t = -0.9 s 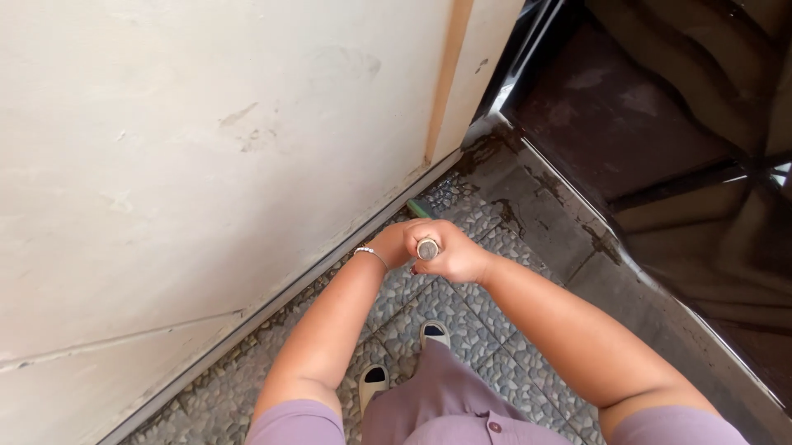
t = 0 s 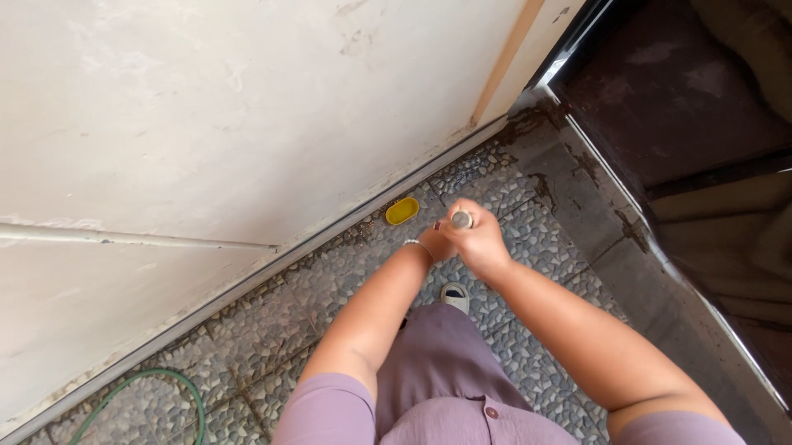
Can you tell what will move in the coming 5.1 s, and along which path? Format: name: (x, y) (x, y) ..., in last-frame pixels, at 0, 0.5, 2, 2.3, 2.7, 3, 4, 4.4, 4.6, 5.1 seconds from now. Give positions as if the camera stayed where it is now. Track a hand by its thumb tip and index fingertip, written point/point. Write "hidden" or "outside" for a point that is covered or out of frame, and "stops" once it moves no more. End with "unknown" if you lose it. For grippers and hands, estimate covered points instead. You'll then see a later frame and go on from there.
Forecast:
long-handled floor squeegee with green head: (448, 235) (459, 193) (341, 156) (351, 176) (367, 165) (394, 197) (645, 241) outside outside outside
left hand: (457, 226)/(460, 227) (457, 194)/(459, 196) (349, 169)/(344, 155) (348, 188)/(353, 179) (371, 183)/(371, 170) (407, 212)/(399, 202) (601, 244)/(613, 244) (741, 290)/(751, 289) outside outside
right hand: (438, 224)/(451, 227) (437, 162)/(455, 175) (326, 135)/(339, 136) (335, 155)/(348, 158) (347, 140)/(362, 144) (379, 143)/(398, 156) (705, 219)/(698, 242) outside outside outside

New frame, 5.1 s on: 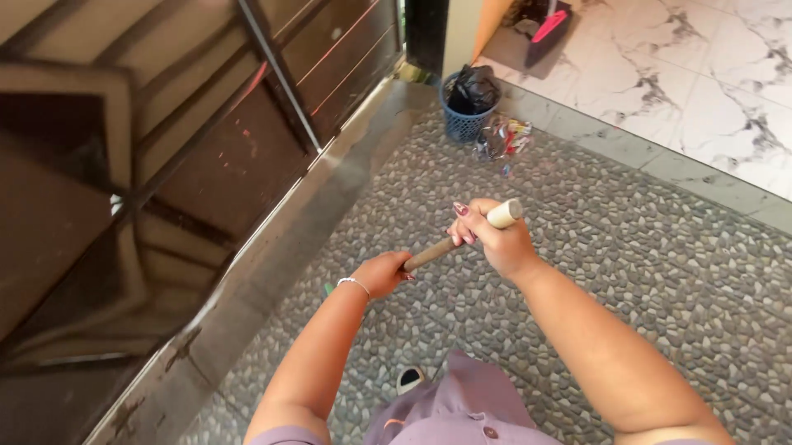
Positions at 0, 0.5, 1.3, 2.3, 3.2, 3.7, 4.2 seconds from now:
long-handled floor squeegee with green head: (415, 262) (476, 193) (596, 146) (556, 4) outside (414, 20) (468, 4)
left hand: (409, 273)/(407, 267) (462, 221)/(462, 213) (568, 184)/(568, 180) (549, 45)/(542, 31) (493, 16)/(482, 6) (433, 38)/(418, 25) (509, 35)/(496, 19)
right hand: (462, 209)/(473, 235) (541, 130)/(545, 157) (627, 80)/(631, 94) outside outside outside (561, 13)/outside

